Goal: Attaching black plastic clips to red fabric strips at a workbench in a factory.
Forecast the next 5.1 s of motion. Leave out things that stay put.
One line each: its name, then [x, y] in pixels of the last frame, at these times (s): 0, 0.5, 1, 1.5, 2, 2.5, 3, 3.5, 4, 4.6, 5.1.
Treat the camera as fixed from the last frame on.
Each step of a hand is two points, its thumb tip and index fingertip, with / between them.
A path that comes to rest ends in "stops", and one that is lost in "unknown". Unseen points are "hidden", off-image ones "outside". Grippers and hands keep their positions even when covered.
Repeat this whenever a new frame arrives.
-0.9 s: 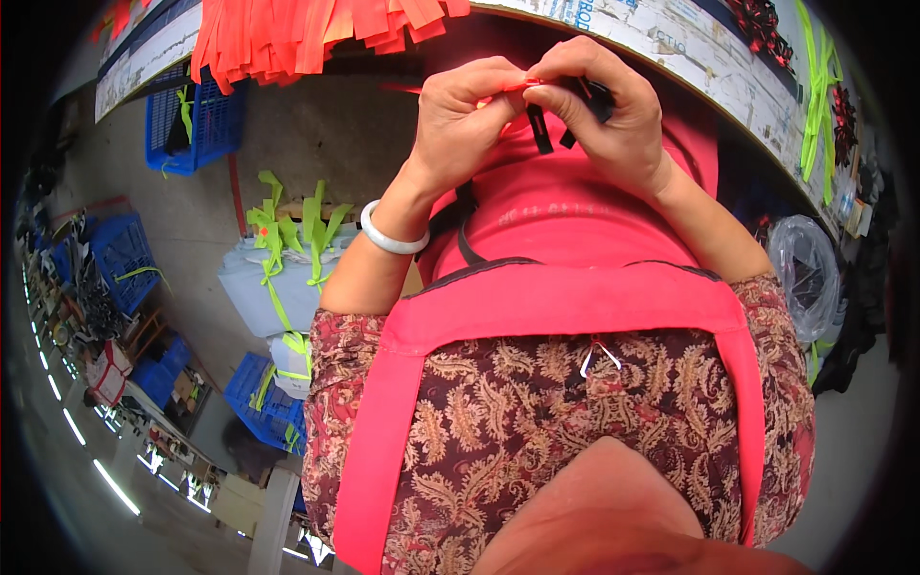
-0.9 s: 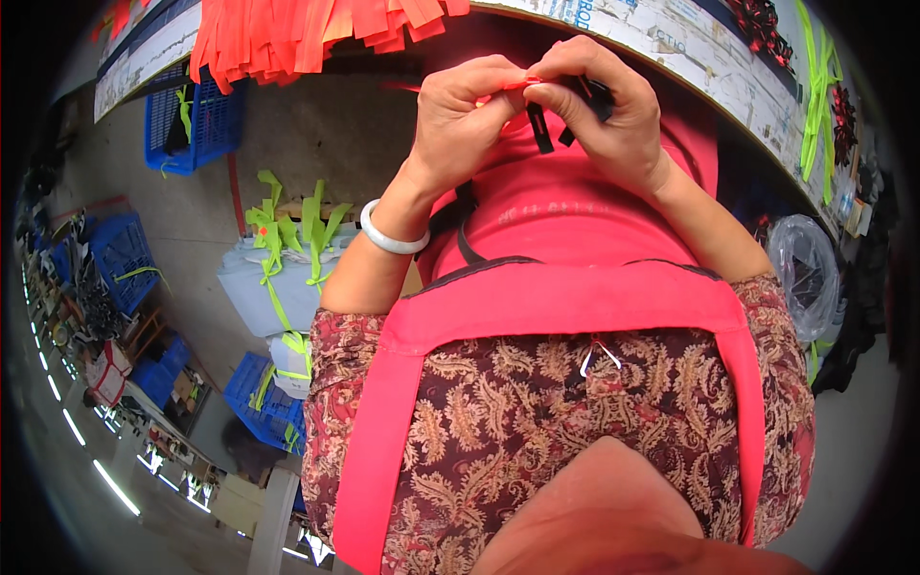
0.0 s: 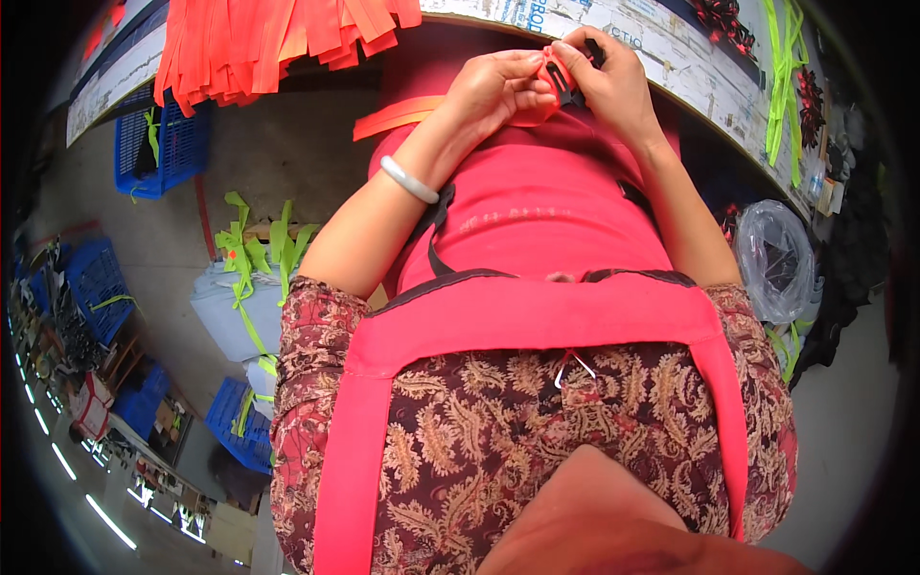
red fabric strip: [482, 111] [475, 112] [503, 116] [494, 117] [485, 95] outside outside hidden hidden hidden hidden
black plastic clip: [558, 81] [554, 72] [546, 94] [525, 109] [506, 123] [485, 50] outside hidden hidden hidden hidden
left hand: [536, 54]/[551, 59] [540, 49]/[553, 53] [542, 58]/[547, 52] [533, 66]/[539, 65] [498, 47]/[511, 38] outside outside unknown
right hand: [559, 45]/[557, 52] [548, 35]/[557, 40] [557, 67]/[555, 64] [540, 83]/[548, 85] [469, 135]/[465, 123] outside outside outside outside unknown

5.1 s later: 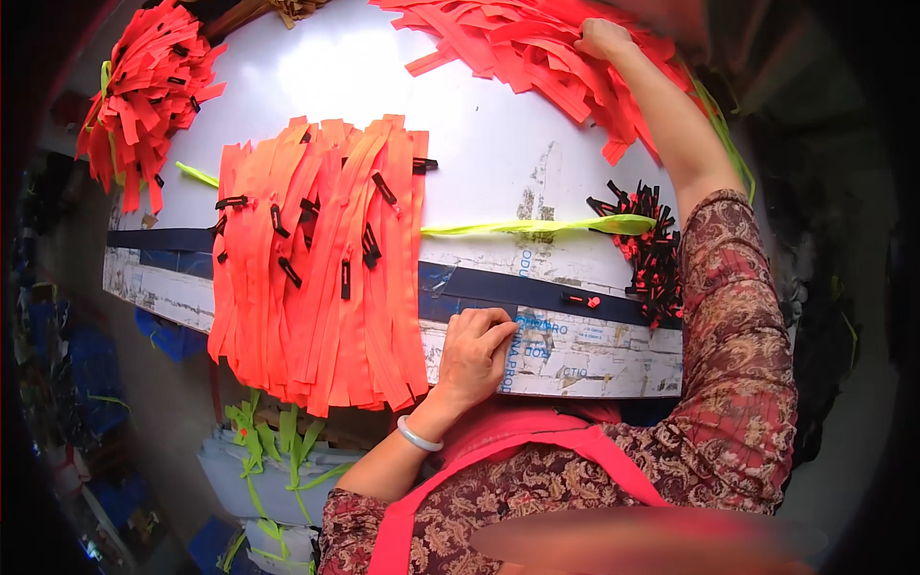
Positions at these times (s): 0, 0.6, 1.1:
bunch of loose red fabric strips: [539, 50] [558, 71] [563, 75]
right hand: [580, 44]/[586, 35] [583, 72]/[596, 66] [605, 56]/[604, 51]

